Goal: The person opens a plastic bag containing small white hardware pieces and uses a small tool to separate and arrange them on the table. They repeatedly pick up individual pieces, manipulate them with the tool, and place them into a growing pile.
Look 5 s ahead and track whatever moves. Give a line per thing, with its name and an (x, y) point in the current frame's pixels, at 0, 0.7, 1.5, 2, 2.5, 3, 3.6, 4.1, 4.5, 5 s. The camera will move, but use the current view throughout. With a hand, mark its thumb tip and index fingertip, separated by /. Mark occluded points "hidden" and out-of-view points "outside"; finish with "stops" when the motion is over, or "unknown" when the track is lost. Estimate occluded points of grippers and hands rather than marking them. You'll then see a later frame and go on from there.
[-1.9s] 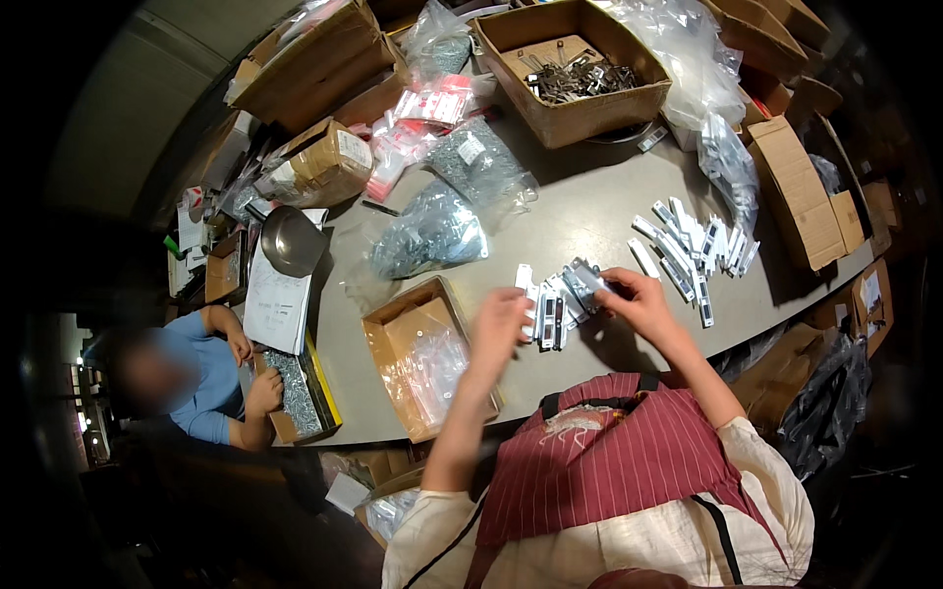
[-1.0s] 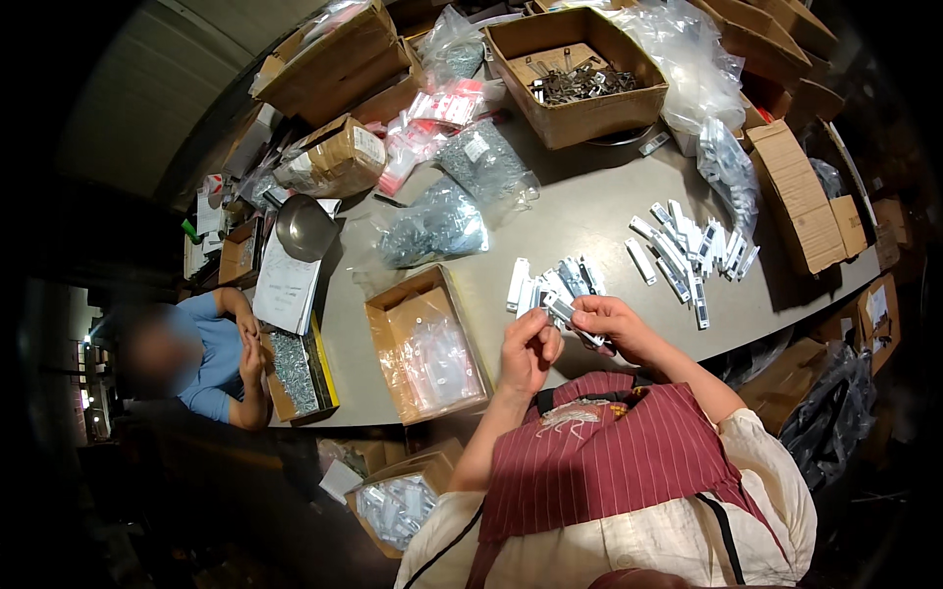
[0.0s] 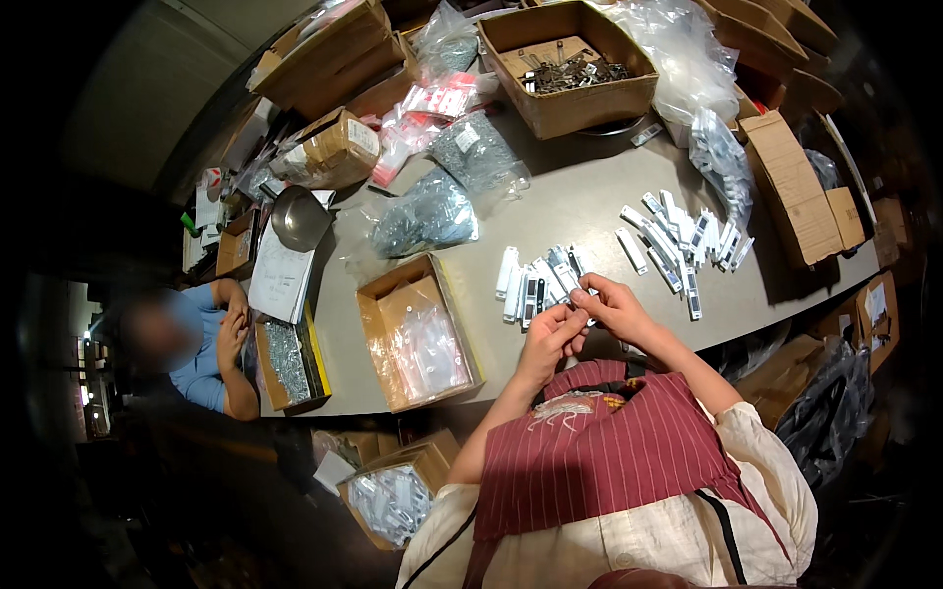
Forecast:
white magnetic catch pieces: (581, 302) (660, 260) hidden hidden hidden hidden hidden hidden hidden hidden
white magnetic catch pieces: hidden (585, 277) (585, 277) (586, 311) (599, 306) (608, 302) (604, 311) (627, 238) stops
bunch of white magnetic catches: hidden hidden hidden hidden hidden hidden (564, 271) (564, 271) (565, 273) (588, 306)
small metal strike plates: hidden (565, 340) (570, 353) hidden hidden hidden hidden (552, 361) (534, 389) hidden
left hand: (579, 311)/(580, 326) (564, 344)/(559, 360) (568, 326)/(583, 346) (565, 311)/(575, 318) (588, 295)/(599, 298) (580, 301)/(599, 321) (593, 317)/(589, 336) (540, 365)/(537, 380) (525, 401)/(537, 410) (599, 338)/(585, 336)
right hand: (576, 295)/(576, 300) (650, 281)/(656, 261) (592, 312)/(595, 306) (593, 329)/(588, 295) (595, 302)/(588, 303) (611, 268)/(611, 269) (609, 291)/(615, 293) (582, 271)/(596, 243) (561, 271)/(561, 250) (583, 306)/(588, 283)

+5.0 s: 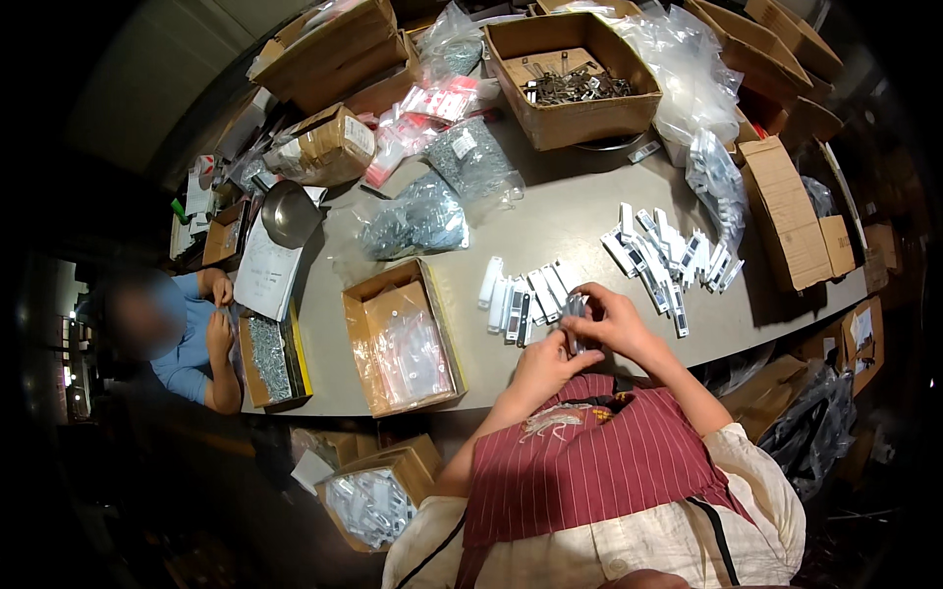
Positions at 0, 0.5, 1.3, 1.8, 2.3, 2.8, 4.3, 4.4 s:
bunch of white magnetic catches: (576, 321) (581, 340) (610, 327) (599, 317) (591, 313) (594, 348) (617, 311) (616, 312)
left hand: (584, 353)/(570, 350) (587, 368)/(567, 367) (589, 365)/(575, 377) (593, 334)/(599, 358) (562, 336)/(560, 358) (576, 347)/(578, 361) (580, 350)/(587, 362) (583, 349)/(589, 362)
right hand: (570, 320)/(576, 297) (579, 329)/(569, 332) (596, 299)/(588, 317) (601, 288)/(584, 305) (582, 292)/(578, 307) (584, 320)/(577, 336) (622, 274)/(598, 292) (621, 275)/(598, 292)

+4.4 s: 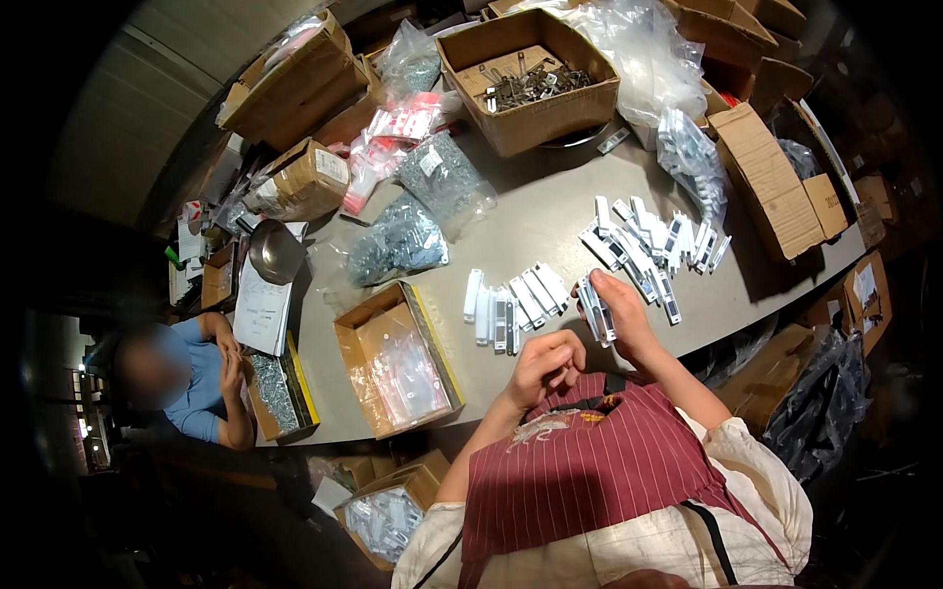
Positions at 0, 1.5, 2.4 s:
bunch of white magnetic catches: (595, 311) (564, 323) (570, 317)
left hand: (568, 352)/(577, 363) (579, 351)/(564, 348) (577, 349)/(564, 347)
right hand: (597, 272)/(577, 292) (568, 306)/(564, 306) (571, 307)/(561, 302)

